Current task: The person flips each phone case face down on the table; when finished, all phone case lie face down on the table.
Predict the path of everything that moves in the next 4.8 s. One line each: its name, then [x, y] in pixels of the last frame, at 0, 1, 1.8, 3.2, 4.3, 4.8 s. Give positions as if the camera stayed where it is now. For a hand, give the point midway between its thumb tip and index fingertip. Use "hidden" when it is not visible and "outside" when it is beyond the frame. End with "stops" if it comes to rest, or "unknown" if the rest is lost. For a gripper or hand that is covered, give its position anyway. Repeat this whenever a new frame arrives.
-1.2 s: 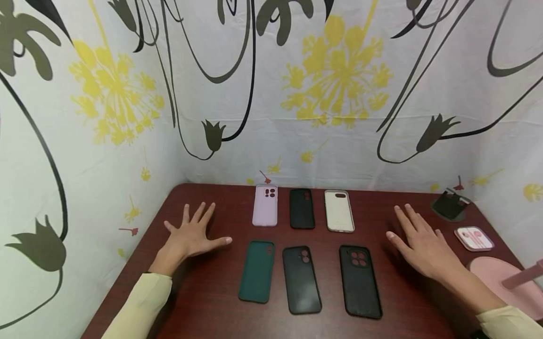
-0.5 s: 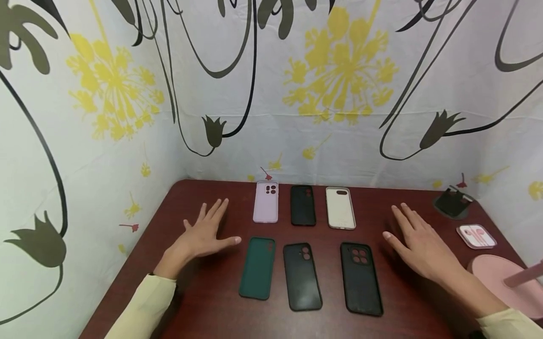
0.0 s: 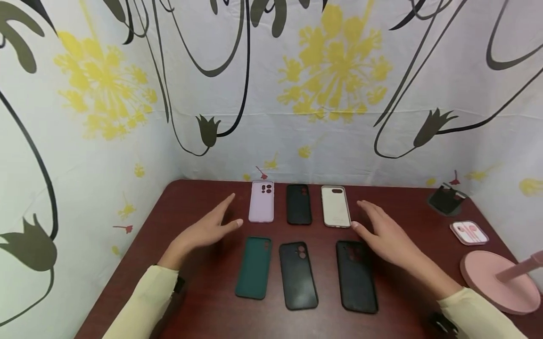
left hand: [243, 208] [243, 179] [248, 178] [255, 180] [264, 178] [266, 181]
right hand: [360, 213] [290, 188] [278, 184] [269, 190] stops

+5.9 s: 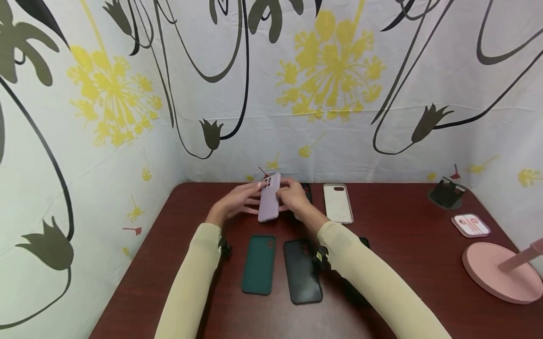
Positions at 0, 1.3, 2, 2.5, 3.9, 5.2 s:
left hand: [268, 184] [262, 189] [261, 193] [259, 189] [296, 183] [295, 178]
right hand: [283, 186] [281, 201] [281, 202] [284, 192] [310, 189] [302, 196]

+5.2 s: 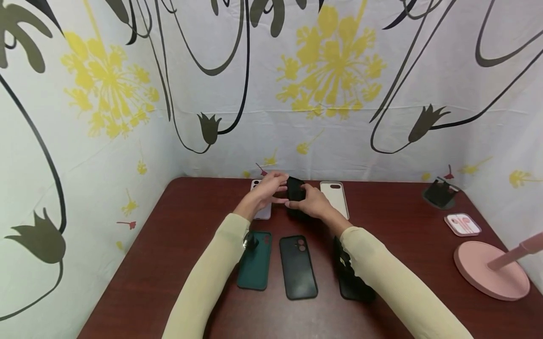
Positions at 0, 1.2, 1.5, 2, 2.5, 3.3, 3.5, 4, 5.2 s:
left hand: [293, 175] [294, 172] [297, 176] [305, 186] [301, 184] [287, 177] [287, 177] [291, 178] [294, 187]
right hand: [299, 193] [299, 195] [301, 192] [305, 190] [310, 189] [311, 190] [309, 192] [310, 194] [309, 199]

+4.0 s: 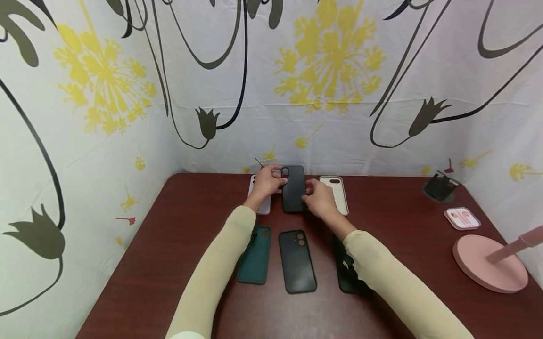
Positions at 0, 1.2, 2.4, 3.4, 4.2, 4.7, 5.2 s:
left hand: [291, 173] [294, 182] [324, 178] [328, 181] [329, 174] [333, 172] [340, 175]
right hand: [309, 189] [308, 195] [347, 182] [349, 188] [341, 186] [339, 186] [344, 183]

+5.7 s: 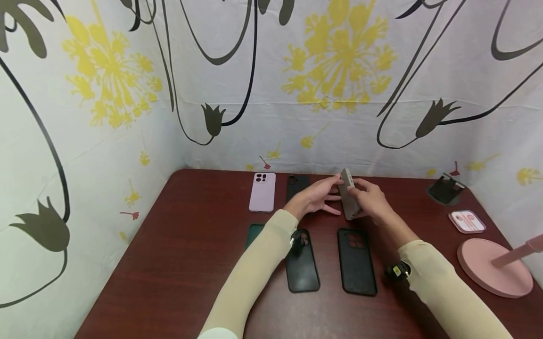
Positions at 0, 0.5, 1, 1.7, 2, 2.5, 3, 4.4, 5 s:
left hand: [347, 178] [344, 178] [339, 183] [336, 182] [335, 181] [333, 182] [329, 189] [349, 207] [348, 239]
right hand: [352, 182] [356, 181] [360, 182] [357, 187] [355, 189] [355, 190] [355, 193] [370, 219] [385, 244]

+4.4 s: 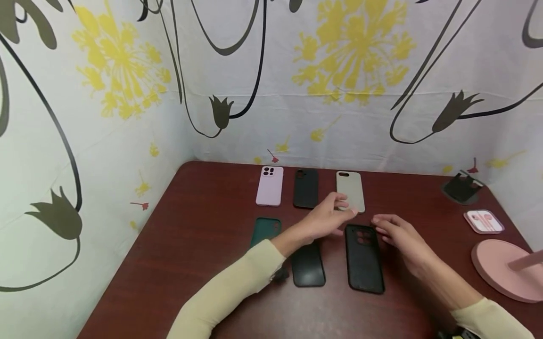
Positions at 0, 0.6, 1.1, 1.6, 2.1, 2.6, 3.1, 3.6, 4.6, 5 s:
large black phone case: [364, 258] [364, 258] [365, 260] [364, 261] [364, 262] [365, 259] [362, 257] [356, 255] [348, 252] [349, 252]
left hand: [358, 204] [357, 237] [360, 242] [360, 242] [360, 242] [361, 244] [365, 242] [363, 240] [348, 240] [349, 239]
right hand: [380, 217] [395, 243] [386, 250] [390, 248] [396, 244] [392, 240] [382, 243] [369, 245] [362, 249] [359, 245]

